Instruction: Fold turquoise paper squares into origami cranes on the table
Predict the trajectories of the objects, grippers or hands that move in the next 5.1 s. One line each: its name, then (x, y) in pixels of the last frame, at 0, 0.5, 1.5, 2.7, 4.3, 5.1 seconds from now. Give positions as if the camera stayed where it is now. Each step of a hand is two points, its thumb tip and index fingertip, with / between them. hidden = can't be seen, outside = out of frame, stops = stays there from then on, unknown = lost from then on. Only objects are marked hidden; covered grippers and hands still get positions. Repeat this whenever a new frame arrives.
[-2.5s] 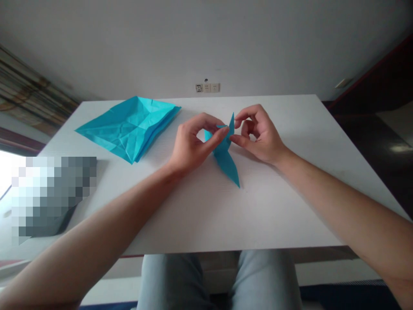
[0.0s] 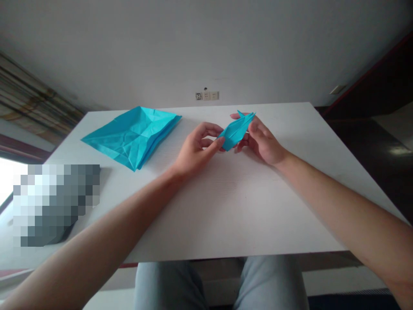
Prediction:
turquoise origami crane: (236, 132) (226, 138) (235, 158) (233, 163) (226, 125) (233, 129)
left hand: (230, 139)/(221, 135) (219, 126)/(219, 135) (226, 136)/(222, 133) (222, 131)/(213, 126) (227, 136)/(213, 131) (234, 149)/(223, 139)
right hand: (245, 123)/(231, 118) (236, 134)/(235, 122) (228, 149)/(220, 142) (226, 157)/(222, 134) (232, 144)/(234, 132) (228, 149)/(228, 138)

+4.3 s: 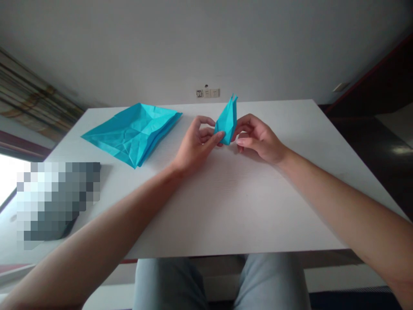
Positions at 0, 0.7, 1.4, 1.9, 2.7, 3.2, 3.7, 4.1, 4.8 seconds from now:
turquoise origami crane: (227, 122) (234, 126) (231, 123) (227, 122) (228, 125) (228, 127) (228, 132) (232, 139) (228, 132)
left hand: (228, 134)/(214, 128) (235, 147)/(224, 137) (229, 141)/(219, 134) (227, 136)/(216, 126) (229, 140)/(217, 118) (231, 140)/(218, 129) (228, 143)/(220, 132) (229, 146)/(227, 142) (226, 141)/(222, 127)
right hand: (233, 142)/(235, 129) (229, 146)/(229, 135) (229, 143)/(238, 125) (231, 142)/(236, 127) (230, 143)/(239, 110) (228, 144)/(236, 123) (231, 138)/(241, 111) (235, 136)/(241, 131) (232, 135)/(239, 124)

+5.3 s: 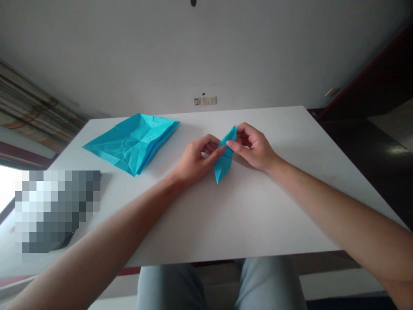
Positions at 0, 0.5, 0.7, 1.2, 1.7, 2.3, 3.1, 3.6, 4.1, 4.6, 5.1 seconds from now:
turquoise origami crane: (225, 156) (223, 167) (225, 169) (226, 166) (224, 166) (222, 166) (230, 162) (230, 159) (227, 160) (222, 155) (221, 152)
left hand: (229, 148)/(220, 151) (226, 148)/(220, 149) (226, 149)/(222, 145) (228, 149)/(221, 145) (227, 149)/(222, 145) (229, 147)/(224, 140) (235, 156)/(225, 150) (229, 154)/(224, 141) (225, 155)/(223, 145) (221, 153)/(219, 136) (223, 149)/(216, 140)
right hand: (224, 148)/(231, 141) (223, 150)/(240, 156) (221, 155)/(240, 158) (224, 148)/(233, 153) (224, 149)/(232, 153) (224, 150)/(232, 155) (230, 137)/(237, 145) (224, 149)/(232, 144) (223, 153)/(231, 145) (223, 151)/(225, 143) (225, 154)/(226, 138)

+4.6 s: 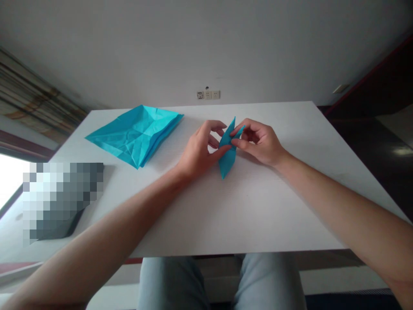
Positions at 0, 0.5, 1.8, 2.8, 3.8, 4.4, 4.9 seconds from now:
turquoise origami crane: (227, 150) (226, 146) (228, 140) (235, 138) (231, 142) stops
left hand: (226, 148)/(225, 130) (228, 144)/(221, 134) (227, 136)/(222, 131) (223, 139)/(222, 131) (238, 142)/(224, 143) stops
right hand: (229, 146)/(231, 138) (230, 148)/(231, 132) (228, 143)/(228, 138) (230, 148)/(228, 131) (236, 133)/(238, 130) (247, 131)/(249, 122) (245, 131)/(248, 122)

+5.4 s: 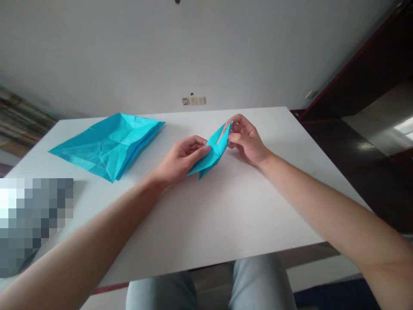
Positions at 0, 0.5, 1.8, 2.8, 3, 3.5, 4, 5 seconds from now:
turquoise origami crane: (214, 151) (210, 150) (214, 144) (275, 115) (282, 112) stops
creased turquoise paper square: (110, 144) (110, 144) (110, 144) (110, 144) (110, 144) (110, 144) (65, 89) (202, 125)
left hand: (217, 149)/(210, 151) (214, 144)/(206, 148) (214, 153)/(207, 140) (212, 158)/(210, 138) (212, 158)/(212, 138) (215, 163)/(217, 151) (217, 161)/(218, 151) (175, 125)/(169, 122)
right hand: (223, 137)/(229, 129) (222, 135)/(230, 131) (216, 135)/(223, 138) (276, 103)/(283, 103) (297, 86)/(307, 82) (157, 144)/(142, 130) (74, 73)/(100, 74) (227, 116)/(235, 103)

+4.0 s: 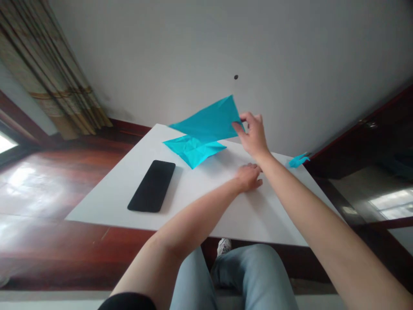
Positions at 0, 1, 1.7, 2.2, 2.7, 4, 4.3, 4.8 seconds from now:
creased turquoise paper square: (210, 122) (253, 155) (252, 159) (258, 159) (254, 153) (251, 161) (249, 162) (253, 164)
left hand: (259, 180)/(261, 174) (248, 152)/(235, 148) (243, 156)/(242, 153) (255, 159)/(253, 159) (258, 151)/(242, 154) (253, 160)/(247, 153) (250, 156)/(249, 153) (257, 157)/(249, 157)
right hand: (232, 123)/(233, 123) (274, 155)/(274, 149) (271, 155)/(270, 154) (271, 158)/(270, 156) (268, 162)/(257, 160) (260, 160)/(257, 149) (261, 158)/(259, 155) (263, 159)/(262, 159)

